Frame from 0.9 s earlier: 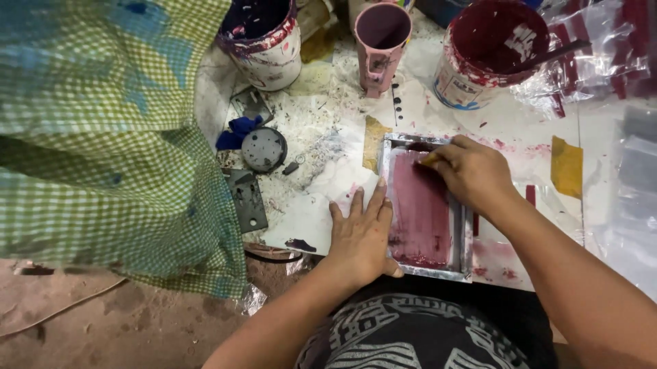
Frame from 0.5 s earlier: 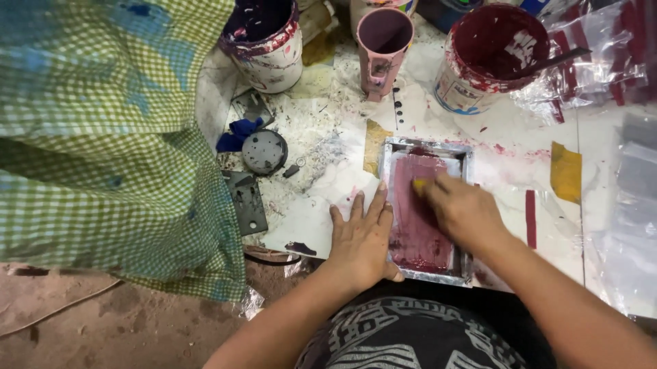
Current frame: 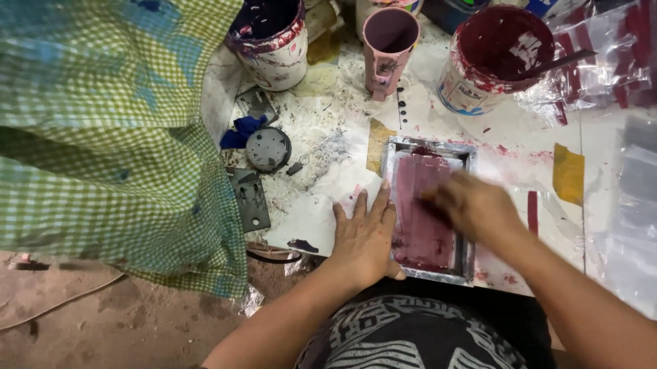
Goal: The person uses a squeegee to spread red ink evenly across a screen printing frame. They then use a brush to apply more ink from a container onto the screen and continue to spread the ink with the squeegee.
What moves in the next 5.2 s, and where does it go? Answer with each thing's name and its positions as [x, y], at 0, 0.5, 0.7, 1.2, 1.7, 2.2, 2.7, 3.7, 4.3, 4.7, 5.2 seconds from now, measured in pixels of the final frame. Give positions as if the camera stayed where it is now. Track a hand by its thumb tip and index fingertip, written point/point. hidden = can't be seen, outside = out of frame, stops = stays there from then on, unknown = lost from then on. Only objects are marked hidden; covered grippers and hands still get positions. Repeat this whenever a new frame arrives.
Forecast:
small yellow squeegee: [429, 199] [417, 260] [429, 224] [428, 163] [425, 152] [418, 260] [431, 229] [432, 193] [427, 157] [425, 190] [420, 265]
right hand: [437, 200]/[439, 193] [434, 270]/[433, 267] [434, 229]/[436, 223] [430, 169]/[431, 163] [427, 157]/[426, 155] [426, 272]/[423, 268] [435, 231]/[438, 227] [438, 194]/[441, 189] [431, 161]/[432, 157] [435, 196]/[434, 194] [430, 276]/[424, 269]

